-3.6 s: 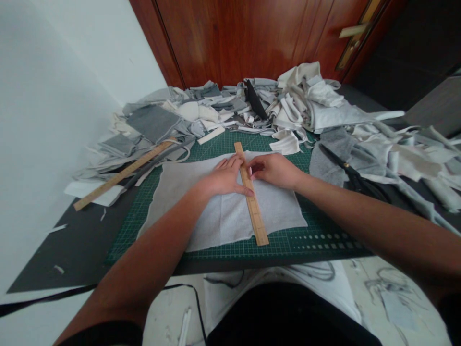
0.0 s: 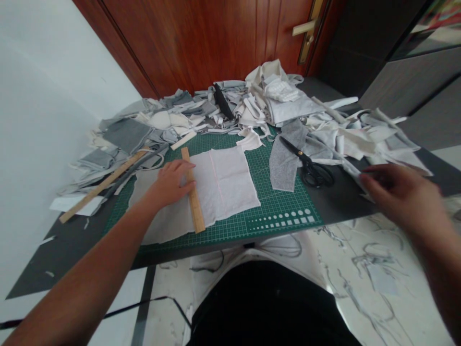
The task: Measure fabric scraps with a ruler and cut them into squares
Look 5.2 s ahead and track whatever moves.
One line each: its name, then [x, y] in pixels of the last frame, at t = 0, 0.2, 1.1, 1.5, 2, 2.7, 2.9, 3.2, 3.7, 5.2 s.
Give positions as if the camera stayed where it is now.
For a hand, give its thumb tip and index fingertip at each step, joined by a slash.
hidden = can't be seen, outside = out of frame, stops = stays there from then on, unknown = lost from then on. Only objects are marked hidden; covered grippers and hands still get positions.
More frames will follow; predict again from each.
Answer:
black scissors: [308, 162] [306, 161] [337, 177] [287, 270] [276, 279] [265, 272] [263, 270] [262, 270] [258, 269] [257, 263]
left hand: [194, 182]/[195, 167] [201, 194]/[202, 187] [228, 221]/[227, 216] [230, 218]/[229, 218] [227, 217]/[229, 218] [229, 222]/[228, 217] [228, 219]/[228, 217] [229, 219]/[229, 220] stops
right hand: [363, 178]/[365, 172] [306, 177]/[304, 171] [341, 201]/[340, 212] [295, 304]/[292, 321] [271, 312]/[274, 326] [245, 291]/[258, 301] [245, 288]/[258, 298] [242, 289]/[255, 299] [241, 289]/[252, 295] [234, 288]/[250, 285]

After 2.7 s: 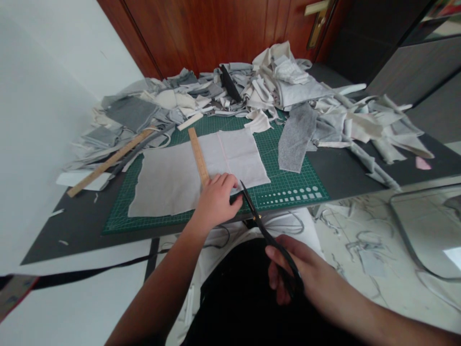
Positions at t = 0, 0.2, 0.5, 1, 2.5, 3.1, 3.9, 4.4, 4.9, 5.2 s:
black scissors: [272, 241] [270, 240] [269, 239] [264, 239] [261, 234] [259, 230] [257, 224] [256, 219] [252, 218] [252, 217]
right hand: [263, 242]/[269, 259] [262, 241]/[269, 257] [259, 243]/[266, 258] [256, 246]/[263, 257] [248, 246]/[260, 248] [248, 239]/[260, 239] [245, 233]/[257, 234] [245, 228]/[256, 227] [246, 233]/[252, 225] [248, 236]/[252, 221]

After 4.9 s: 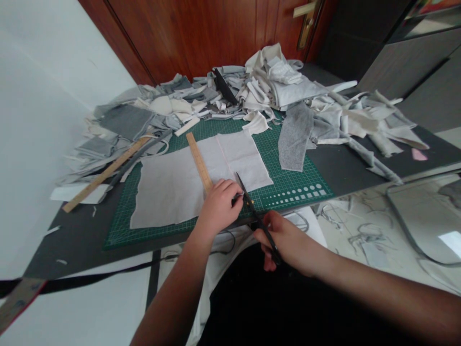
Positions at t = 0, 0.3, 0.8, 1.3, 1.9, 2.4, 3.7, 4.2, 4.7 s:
black scissors: [259, 220] [258, 219] [258, 214] [255, 208] [253, 205] [250, 199] [242, 183] [239, 178] [237, 174]
right hand: [254, 236]/[259, 227] [257, 239]/[259, 223] [256, 232]/[259, 219] [252, 226]/[256, 213] [249, 222]/[254, 211] [247, 215]/[252, 205] [235, 198]/[244, 196] [234, 193]/[246, 197] [234, 187]/[246, 192]

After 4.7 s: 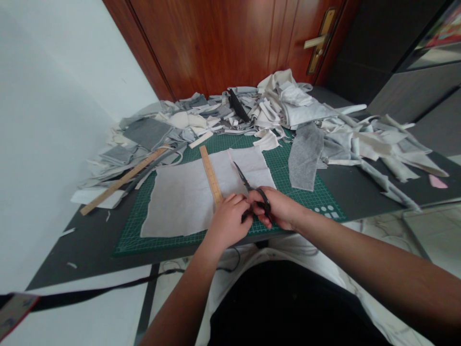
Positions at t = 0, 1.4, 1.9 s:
black scissors: [251, 190] [243, 178] [240, 171]
right hand: [247, 203]/[259, 209] [237, 187]/[248, 194] [233, 180]/[242, 185]

